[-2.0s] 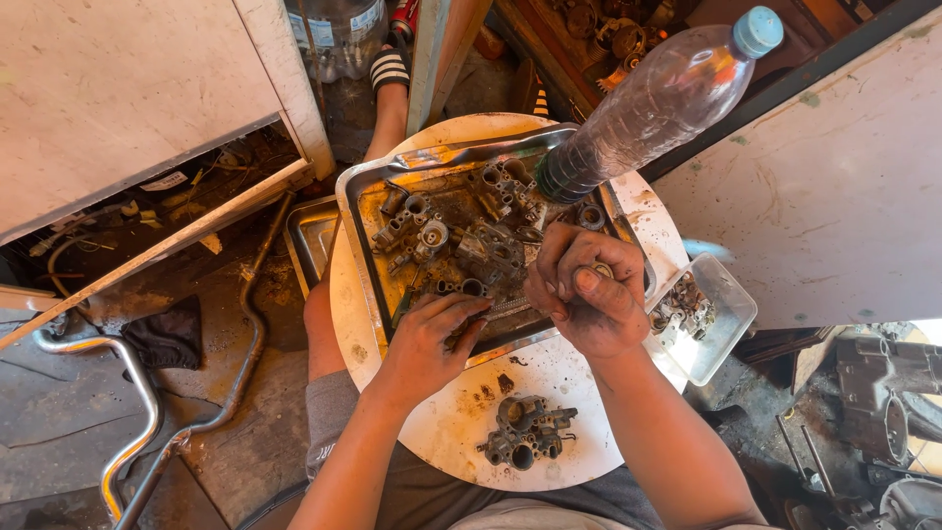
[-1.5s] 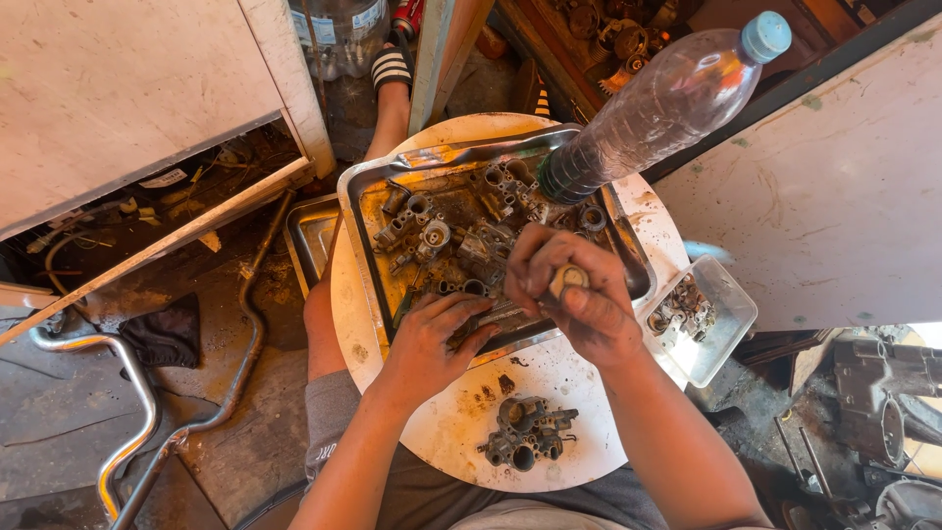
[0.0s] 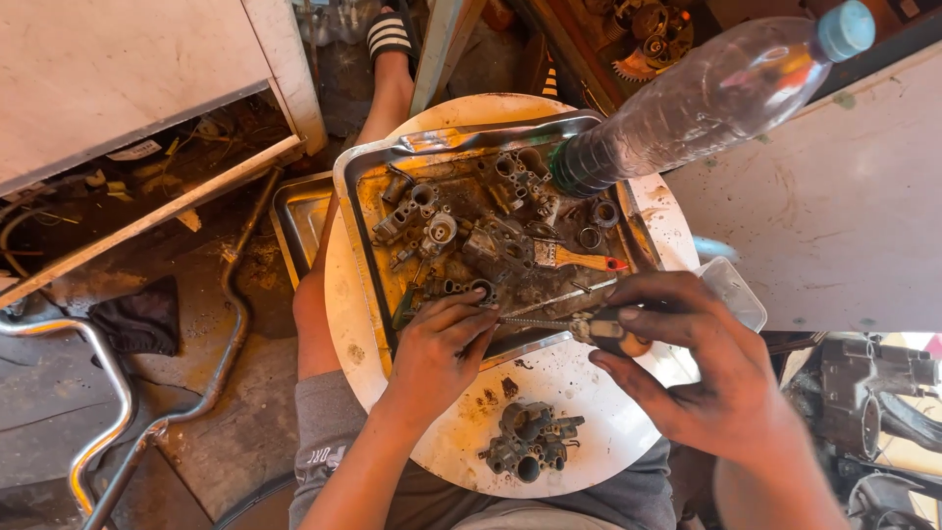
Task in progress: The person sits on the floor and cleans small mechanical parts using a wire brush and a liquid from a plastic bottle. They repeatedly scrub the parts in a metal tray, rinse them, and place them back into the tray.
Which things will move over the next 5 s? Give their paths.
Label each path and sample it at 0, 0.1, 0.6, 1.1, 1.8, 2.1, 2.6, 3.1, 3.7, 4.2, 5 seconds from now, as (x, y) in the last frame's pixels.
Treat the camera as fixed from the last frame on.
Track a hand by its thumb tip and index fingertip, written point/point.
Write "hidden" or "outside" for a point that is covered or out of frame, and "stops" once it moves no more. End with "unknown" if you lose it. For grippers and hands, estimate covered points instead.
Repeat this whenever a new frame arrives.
long screwdriver with black and orange handle: (580, 328) (581, 325) (561, 338) (567, 325) (567, 321) (564, 319) (560, 322) (576, 313) (563, 337) (569, 316) (572, 314)
left hand: (492, 327)/(499, 314) (491, 325)/(498, 311) (485, 325)/(472, 316) (478, 321)/(470, 316) (480, 323)/(471, 318) (481, 323)/(473, 316) (491, 324)/(476, 308) (508, 325)/(499, 325) (499, 323)/(494, 329) (499, 324)/(504, 320) (500, 328)/(505, 313)
right hand: (599, 361)/(630, 327) (598, 365)/(596, 328) (625, 361)/(566, 338) (565, 340)/(589, 329) (573, 343)/(579, 318) (563, 341)/(577, 322) (582, 349)/(599, 326) (566, 332)/(599, 301) (607, 327)/(572, 328) (643, 343)/(571, 314) (581, 345)/(568, 289)

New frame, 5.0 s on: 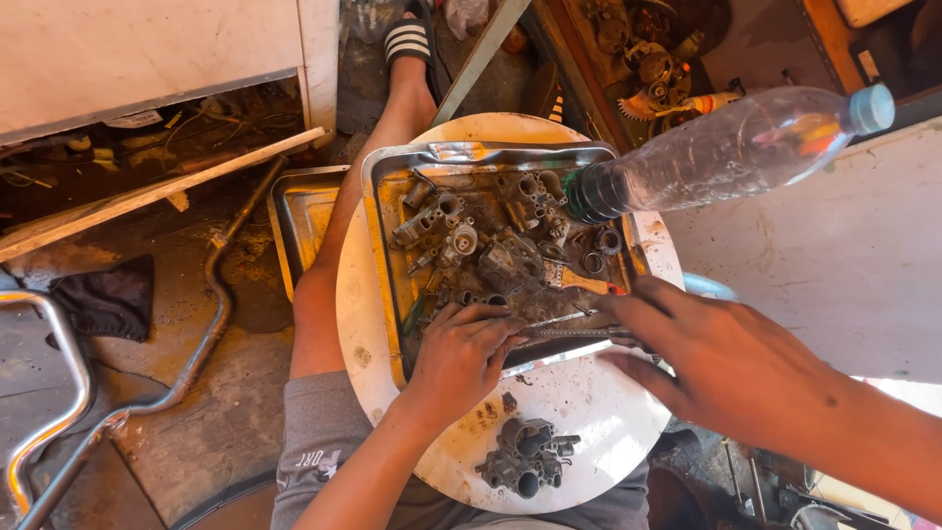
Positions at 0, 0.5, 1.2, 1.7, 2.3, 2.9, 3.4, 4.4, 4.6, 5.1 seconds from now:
long screwdriver with black and orange handle: (603, 333) (650, 372) (617, 415) (578, 423) (600, 434) (584, 436) (590, 446) (678, 429) (708, 441) (726, 371)
left hand: (515, 340)/(521, 326) (552, 366)/(556, 343) (634, 508)/(625, 476) (582, 436)/(578, 423) (587, 422)/(575, 367) (567, 432)/(562, 369) (566, 444)/(562, 378) (524, 357)/(515, 344) (522, 359)/(515, 347) (514, 350)/(506, 318)
right hand: (611, 363)/(600, 308) (669, 411)/(655, 374) (653, 461)/(651, 434) (597, 459)/(588, 410) (623, 431)/(574, 416) (620, 435)/(564, 425) (653, 457)/(577, 442) (694, 428)/(696, 424) (716, 442)/(729, 420) (743, 380)/(753, 326)

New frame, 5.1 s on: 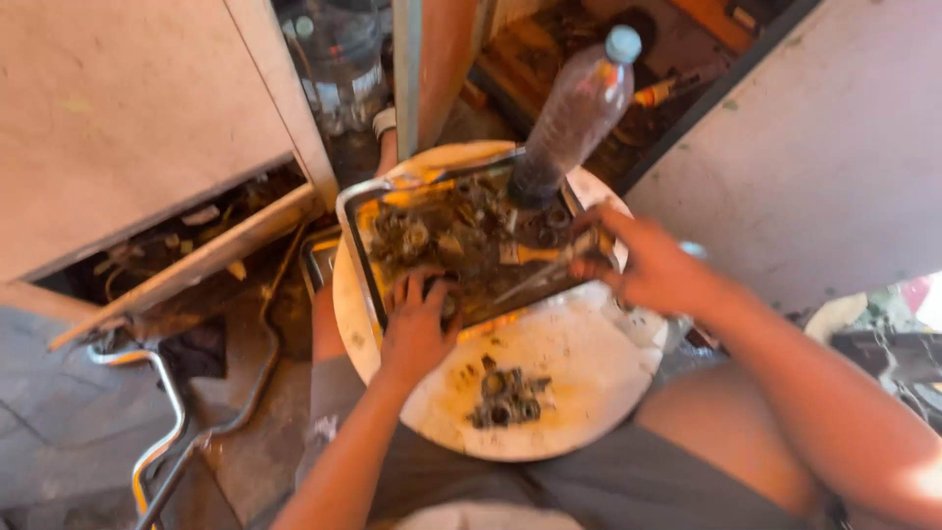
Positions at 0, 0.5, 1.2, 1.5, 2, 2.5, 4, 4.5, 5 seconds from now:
long screwdriver with black and orange handle: (562, 262) (581, 258) (532, 238) (533, 225) (527, 230) (518, 235) (445, 221) (435, 220) (477, 224)
small carburetor with round cap: (440, 294) (436, 302) (431, 294) (434, 299) (445, 300) (449, 303) (445, 280) (455, 281) (442, 295)
left hand: (461, 316)/(448, 291) (461, 314)/(449, 305) (457, 298)/(447, 290) (463, 298)/(450, 286) (412, 293)/(461, 270) (420, 301)/(450, 274) (438, 276)/(439, 259) (432, 268)/(430, 265) (383, 276)/(414, 267)
right hand: (573, 264)/(571, 225) (577, 250)/(580, 214) (538, 243)/(541, 211) (540, 222)/(551, 196) (543, 219)/(550, 190) (535, 235)/(546, 204) (492, 245)/(435, 219) (442, 246)/(424, 201) (489, 239)/(484, 205)

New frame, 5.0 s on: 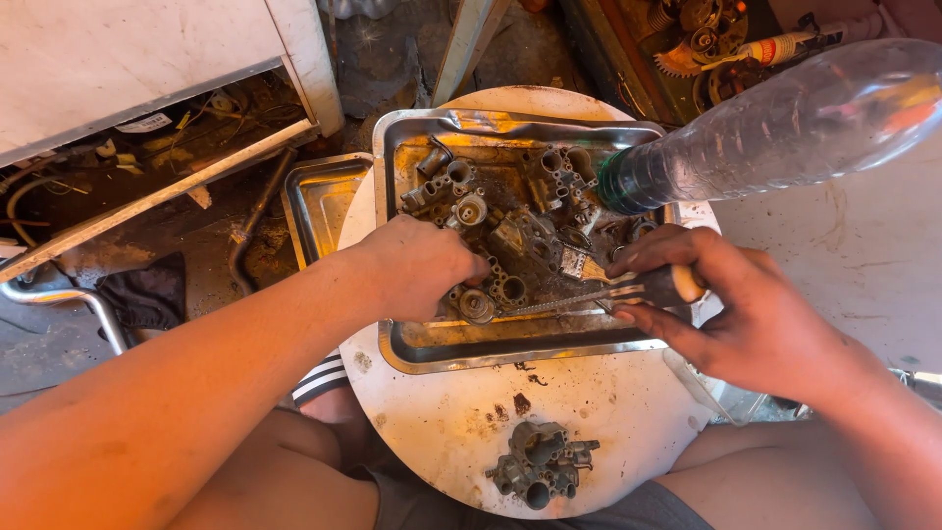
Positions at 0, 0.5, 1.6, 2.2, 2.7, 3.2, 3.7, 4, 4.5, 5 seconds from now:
long screwdriver with black and orange handle: (611, 291) (718, 298) (684, 301) (617, 338) (559, 395) (700, 319) (760, 270) (758, 263) (750, 275) (730, 280)
small carburetor with round cap: (484, 294) (523, 307) (524, 311) (523, 312) (533, 300) (536, 299) (534, 297) (520, 297) (533, 310) (570, 300)
left hand: (425, 290)/(466, 276) (515, 347)/(482, 319) (510, 354)/(493, 324) (506, 353)/(486, 330) (505, 343)/(493, 327) (517, 340)/(540, 272) (526, 340)/(550, 276) (521, 350)/(519, 265) (534, 348)/(550, 284) (575, 344)/(586, 281)
right hand: (627, 321)/(632, 267) (737, 324)/(750, 293) (684, 307)/(692, 300) (605, 350)/(647, 339) (552, 421)/(578, 404) (711, 337)/(735, 318) (773, 278)/(817, 250) (769, 272)/(812, 246) (750, 295)/(778, 269) (739, 291)/(771, 273)

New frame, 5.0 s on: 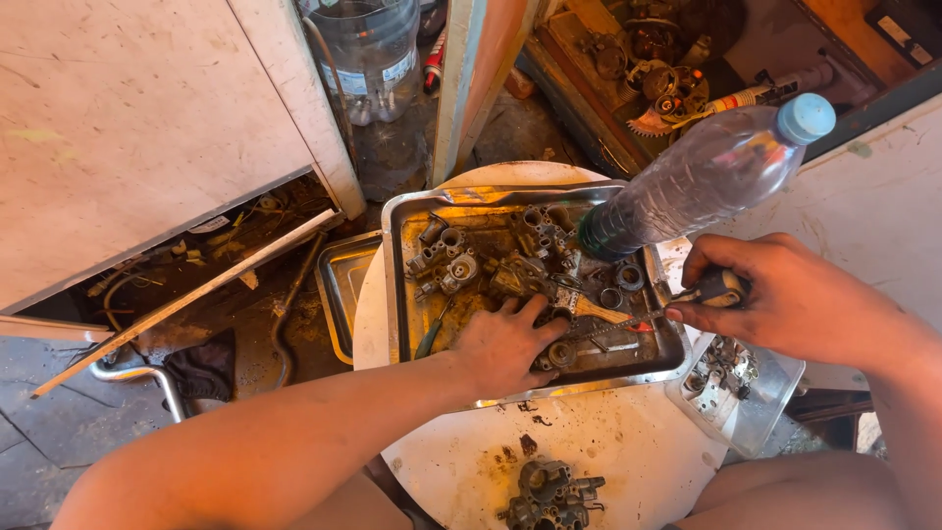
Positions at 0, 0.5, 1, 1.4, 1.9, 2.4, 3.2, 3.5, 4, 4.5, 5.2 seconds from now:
long screwdriver with black and orange handle: (665, 308) (664, 307) (675, 304) (692, 309) (706, 309) (695, 306) (688, 314) (688, 312) (694, 312) (693, 314) (748, 274)
large grimy carburetor with float bowl: (521, 278) (521, 278) (521, 278) (525, 280) (534, 231) (527, 220) (556, 254) (542, 256) (547, 260) (546, 273) (503, 279)
left hand: (558, 380)/(564, 323) (504, 294)/(469, 187) (486, 312)/(528, 244) (504, 297)/(551, 266) (541, 269)/(534, 216) (539, 202)/(518, 181) (546, 246)/(564, 220) (553, 243)/(556, 254) (553, 279)/(564, 288) (543, 268)/(560, 266) (524, 338)/(518, 258)
right hand: (672, 317)/(698, 299) (671, 320)/(694, 301) (672, 315)/(694, 296) (684, 324)/(705, 305) (695, 321)/(720, 302) (686, 317)/(711, 299) (688, 318)/(712, 303) (691, 316)/(714, 302) (696, 317)/(720, 302) (695, 320)/(716, 305) (781, 295)/(801, 293)

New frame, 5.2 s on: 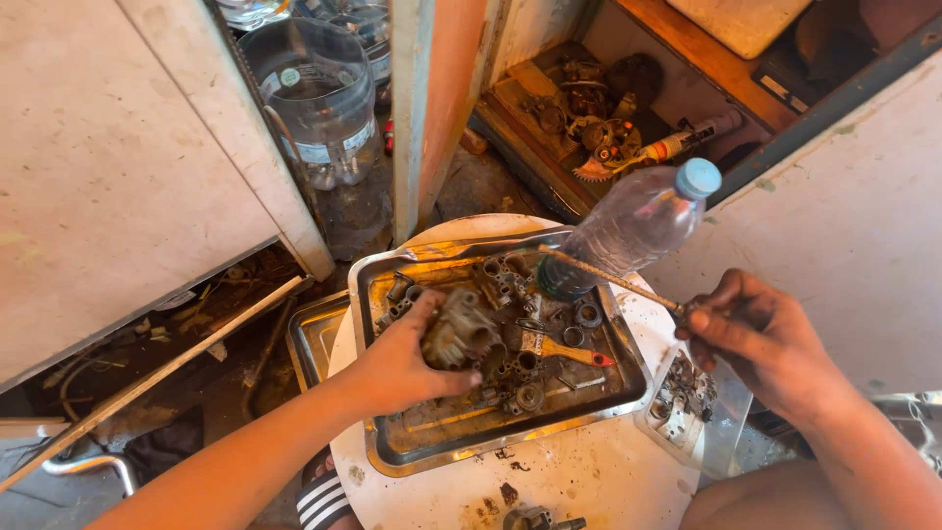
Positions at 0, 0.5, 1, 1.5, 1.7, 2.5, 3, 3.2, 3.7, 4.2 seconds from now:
long screwdriver with black and orange handle: (670, 306) (612, 346) (596, 350) (581, 367) (580, 365) (579, 369) (575, 367) (575, 358) stops
large grimy carburetor with float bowl: (459, 330) (451, 375) (454, 369) (455, 384) (456, 382) (452, 397) (455, 389) (458, 388) stops
left hand: (478, 385)/(469, 309) (467, 412)/(425, 346) (430, 405)/(450, 328) (428, 415)/(454, 343) (432, 419)/(453, 344) (415, 414)/(465, 362) (440, 425)/(453, 360) (447, 435)/(458, 356) (488, 402)/(479, 369) (483, 395)/(481, 379)
right hand: (698, 322)/(715, 319) (632, 351)/(633, 346) (617, 353)/(603, 354) (598, 374)/(592, 371) (596, 372)/(589, 367) (588, 375)/(587, 369) (587, 376)/(585, 365) (589, 366)/(579, 356) (586, 360)/(580, 356) (593, 364)/(585, 360)

